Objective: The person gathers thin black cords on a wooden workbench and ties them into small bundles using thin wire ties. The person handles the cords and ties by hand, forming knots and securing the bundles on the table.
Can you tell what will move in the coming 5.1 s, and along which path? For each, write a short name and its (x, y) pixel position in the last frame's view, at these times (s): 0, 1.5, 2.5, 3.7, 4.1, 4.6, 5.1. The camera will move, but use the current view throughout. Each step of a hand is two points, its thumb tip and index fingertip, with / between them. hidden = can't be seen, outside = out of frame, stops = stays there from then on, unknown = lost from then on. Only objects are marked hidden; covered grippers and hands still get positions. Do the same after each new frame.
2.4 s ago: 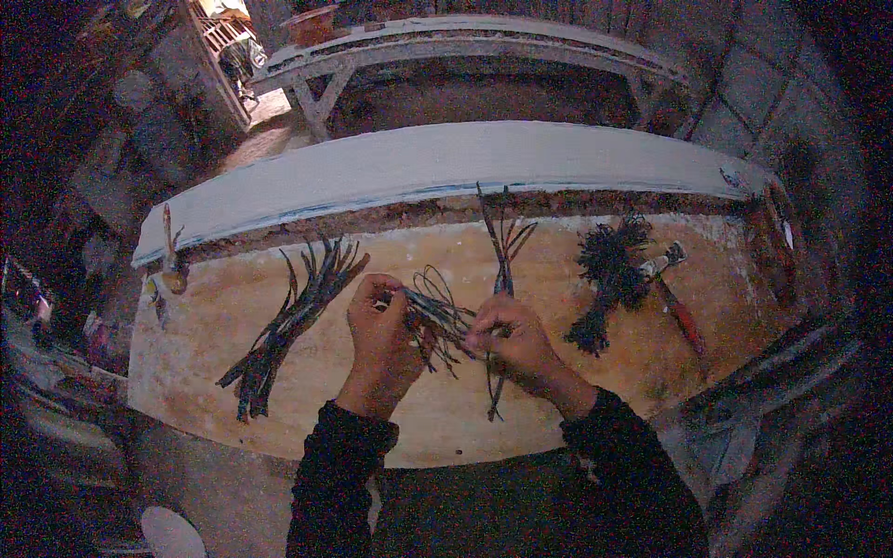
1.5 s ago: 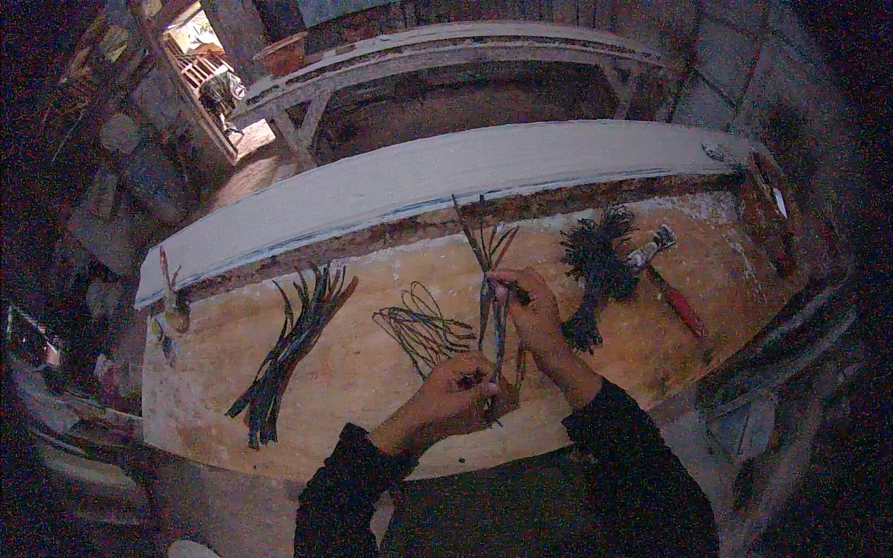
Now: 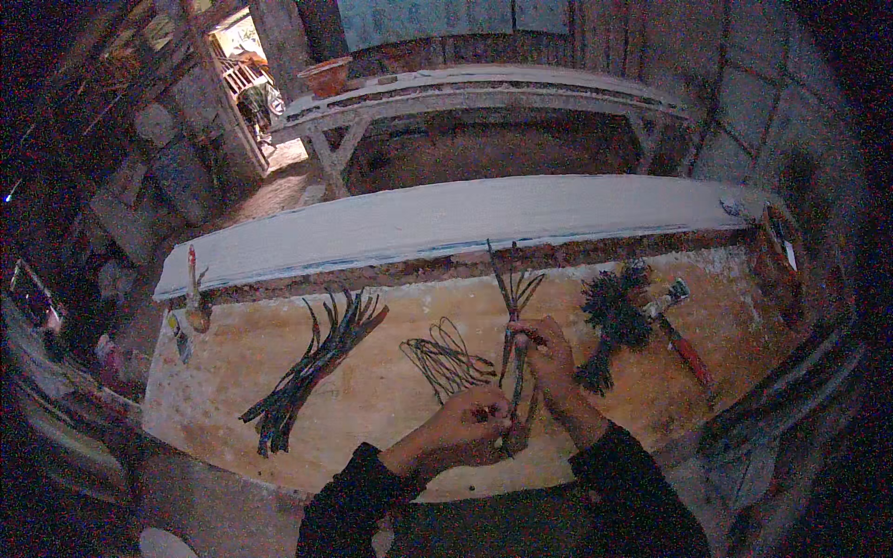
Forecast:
thin black cord knotted into a loop: (518, 374) (502, 375) (440, 380) (522, 368) (464, 357) (473, 376) (519, 373)
left hand: (511, 427)/(504, 423) (495, 399)/(490, 402) (433, 344)/(428, 343) (517, 420)/(510, 414) (442, 347)/(433, 344) (459, 355)/(455, 353) (510, 415)/(506, 418)
right hand: (514, 341)/(513, 330) (508, 352)/(512, 343) (466, 427)/(457, 417) (521, 334)/(521, 327) (493, 372)/(498, 369) (486, 409)/(488, 402) (522, 343)/(515, 336)

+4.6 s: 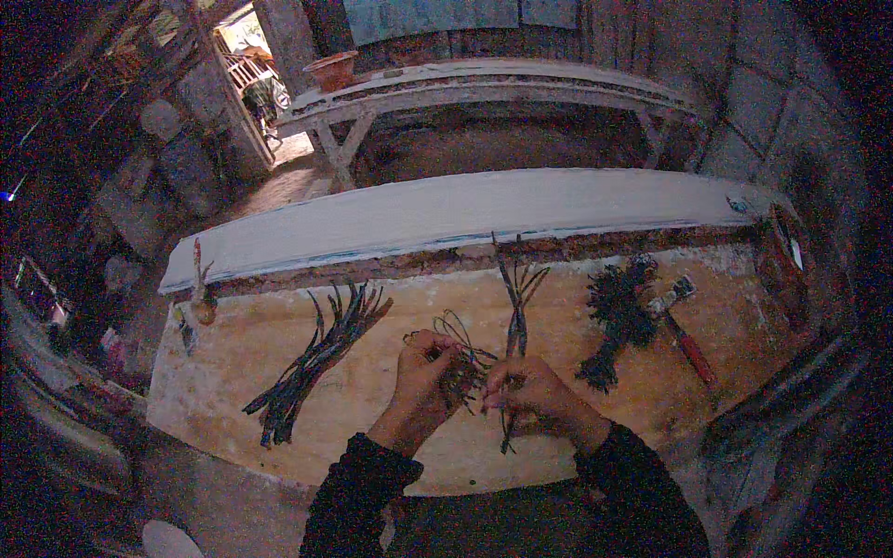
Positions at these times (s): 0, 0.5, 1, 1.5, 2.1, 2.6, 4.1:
thin black cord knotted into a loop: (473, 370) (519, 368) (494, 340) (445, 373) (456, 379) (470, 362) (450, 366)
left hand: (460, 349)/(456, 347) (510, 409)/(506, 412) (472, 363)/(464, 363) (443, 340)/(436, 340) (451, 349)/(443, 349) (457, 347)/(452, 349) (408, 323)/(409, 330)
right hand: (486, 403)/(488, 396) (523, 337)/(516, 330) (522, 334)/(526, 327) (468, 424)/(458, 419) (463, 434)/(462, 419) (483, 378)/(495, 372) (471, 389)/(474, 398)

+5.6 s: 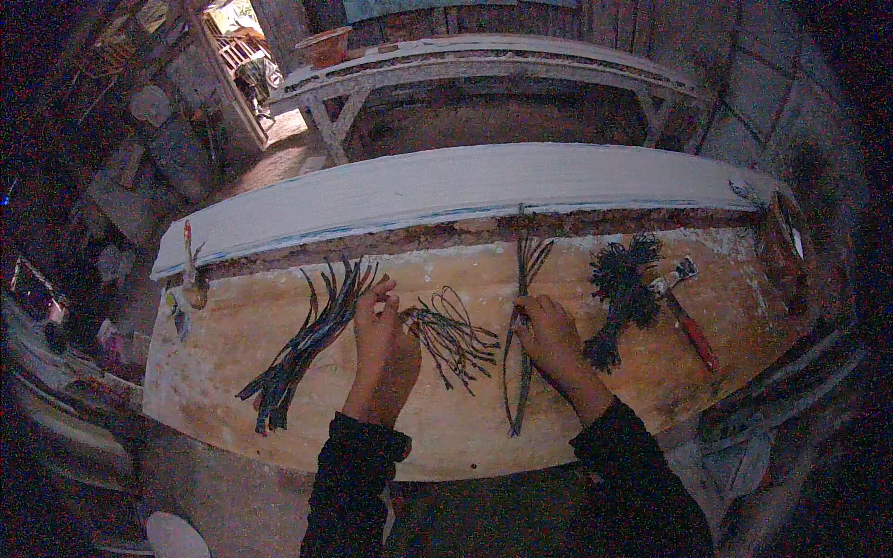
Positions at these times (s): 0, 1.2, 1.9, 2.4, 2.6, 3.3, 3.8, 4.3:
flat black cord strip: (525, 349) (516, 338) (491, 291) (469, 304) (473, 305) (477, 247) (486, 279) (504, 265)
left hand: (396, 296)/(392, 287) (477, 355)/(474, 322) (442, 330)/(438, 314) (405, 311)/(411, 303) (397, 306)/(400, 297) (417, 315)/(412, 309) (476, 337)/(484, 340) (482, 341)/(488, 342)
right hand: (518, 330)/(522, 303) (522, 314)/(536, 281) (542, 307)/(544, 281) (513, 330)/(520, 329) (536, 311)/(543, 327) (558, 298)/(553, 282) (487, 345)/(496, 346) (486, 349)/(492, 345)

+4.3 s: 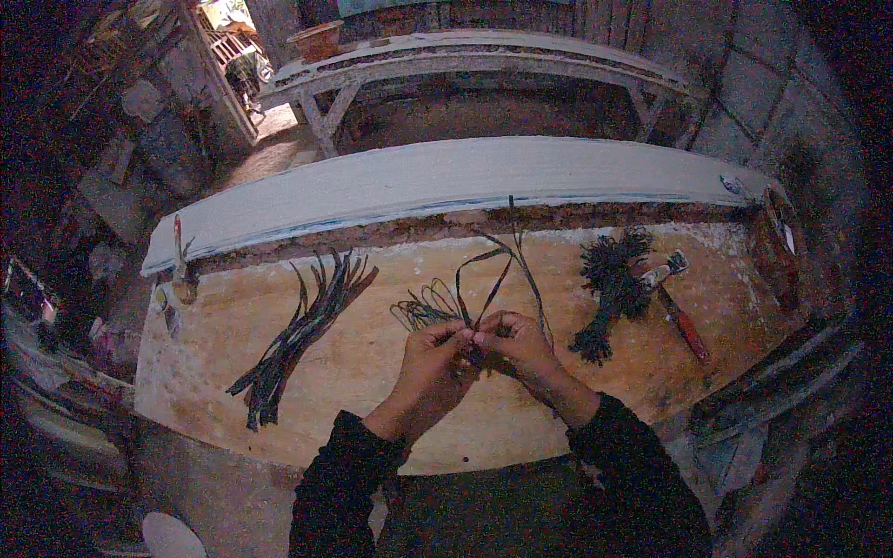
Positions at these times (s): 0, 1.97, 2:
flat black cord strip: (490, 255) (398, 275) (398, 275)
right hand: (474, 339)/(480, 336) (462, 369)/(458, 349) (462, 368)/(459, 349)

